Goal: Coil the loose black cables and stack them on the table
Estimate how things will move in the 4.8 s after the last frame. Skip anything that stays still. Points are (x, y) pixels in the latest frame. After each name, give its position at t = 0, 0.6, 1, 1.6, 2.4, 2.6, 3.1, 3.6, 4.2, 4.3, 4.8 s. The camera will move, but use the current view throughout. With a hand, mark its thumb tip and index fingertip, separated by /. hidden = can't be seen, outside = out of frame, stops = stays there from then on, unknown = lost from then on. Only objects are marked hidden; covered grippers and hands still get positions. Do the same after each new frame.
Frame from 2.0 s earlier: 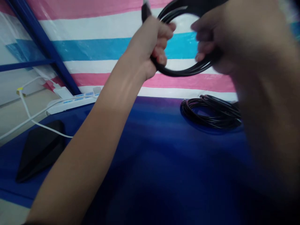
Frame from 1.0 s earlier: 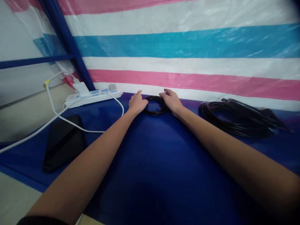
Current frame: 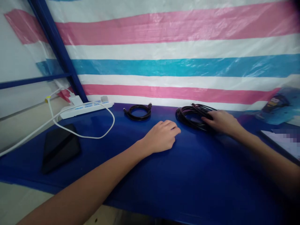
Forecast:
black HDMI cable: (202, 116) (174, 127) (172, 142) (177, 137) (176, 139) (175, 141) (176, 139) (184, 137) (183, 134) (182, 134) (187, 140)
left hand: (173, 134)/(179, 134) (165, 107)/(171, 108) (159, 110)/(163, 120) (160, 118)/(159, 118) (161, 121)/(162, 123) (164, 123)/(163, 126) (169, 122)/(175, 127) (169, 117)/(176, 120) (166, 114)/(174, 122) (165, 113)/(174, 122) (176, 120)/(179, 124)
right hand: (200, 116)/(206, 115) (165, 144)/(164, 137) (177, 124)/(178, 113) (187, 112)/(183, 117) (186, 120)/(180, 120) (183, 126)/(177, 126) (180, 127)/(179, 111) (188, 118)/(190, 114) (189, 113)/(186, 117) (192, 112)/(190, 117) (189, 115)/(172, 123)

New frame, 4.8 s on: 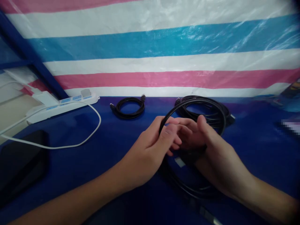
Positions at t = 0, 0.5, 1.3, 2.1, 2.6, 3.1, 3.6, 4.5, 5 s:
black HDMI cable: (192, 150) (197, 147) (183, 156) (181, 165) (180, 172) (190, 160) (230, 133) hidden hidden
left hand: (177, 125)/(181, 128) (190, 142)/(202, 152) (167, 117)/(166, 137) (174, 117)/(161, 144) (173, 124)/(176, 134) (186, 131)/(188, 139) outside/(196, 210) unknown
right hand: (196, 115)/(170, 126) (185, 125)/(168, 136) (183, 124)/(175, 131) (184, 128)/(176, 146) (168, 157)/(164, 156) (195, 124)/(195, 116) outside unknown

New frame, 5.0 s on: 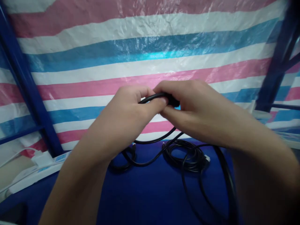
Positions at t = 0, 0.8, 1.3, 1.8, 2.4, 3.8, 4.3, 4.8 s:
black HDMI cable: (166, 128) (177, 111) (179, 131) (172, 126) (166, 106) (180, 114) (176, 109) (165, 114)
left hand: (166, 100)/(161, 112) (194, 55)/(183, 80) (176, 99)/(169, 107) (155, 80)/(157, 96) (159, 67)/(161, 88) unknown
right hand: (163, 103)/(161, 108) (177, 87)/(183, 108) (176, 100)/(176, 110) (171, 81)/(165, 97) (173, 76)/(177, 86) (186, 86)/(181, 87) (190, 86)/(182, 85) (175, 92)/(171, 93)

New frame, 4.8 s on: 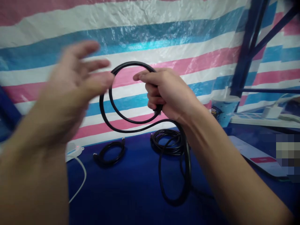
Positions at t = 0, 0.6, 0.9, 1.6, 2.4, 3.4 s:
black HDMI cable: (134, 103) (148, 81) (131, 90) (129, 116) (126, 108) (142, 99)
left hand: (124, 78)/(113, 53) (142, 85)/(140, 87) (121, 83)/(128, 84) (129, 76)/(123, 82) (124, 71)/(126, 74) (115, 53)/(114, 101)
right hand: (139, 81)/(136, 83) (156, 59)/(154, 54) (139, 79)/(134, 79) (124, 95)/(110, 93) (121, 67)/(130, 97) (147, 53)/(142, 69)

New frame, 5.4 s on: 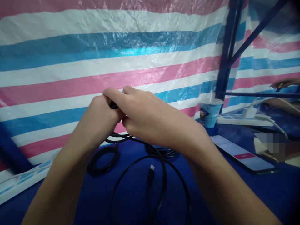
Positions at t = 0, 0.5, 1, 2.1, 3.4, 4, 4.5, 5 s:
black HDMI cable: (127, 125) (121, 114) (122, 121) (132, 112) (117, 110) (113, 92) (132, 100) (140, 107)
left hand: (128, 112)/(121, 113) (122, 110)/(122, 96) (125, 112)/(123, 108) (122, 82)/(115, 111) (127, 96)/(117, 108) (88, 52)/(80, 102) (109, 59)/(130, 97) (132, 72)/(134, 108)
right hand: (132, 111)/(113, 103) (127, 96)/(122, 97) (124, 104)/(117, 102) (131, 100)/(136, 107) (122, 97)/(124, 103) (119, 74)/(138, 84) (136, 84)/(144, 88) (143, 87)/(147, 94)

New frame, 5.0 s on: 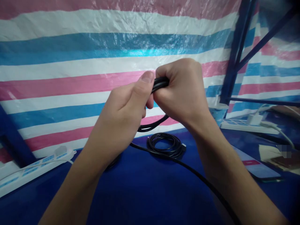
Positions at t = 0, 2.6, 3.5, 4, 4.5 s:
black HDMI cable: (155, 106) (167, 99) (140, 120) (133, 120) (140, 118)
left hand: (154, 71)/(150, 107) (181, 107)/(174, 106) (138, 121)/(137, 123) (133, 113)/(132, 119) (137, 107)/(142, 108)

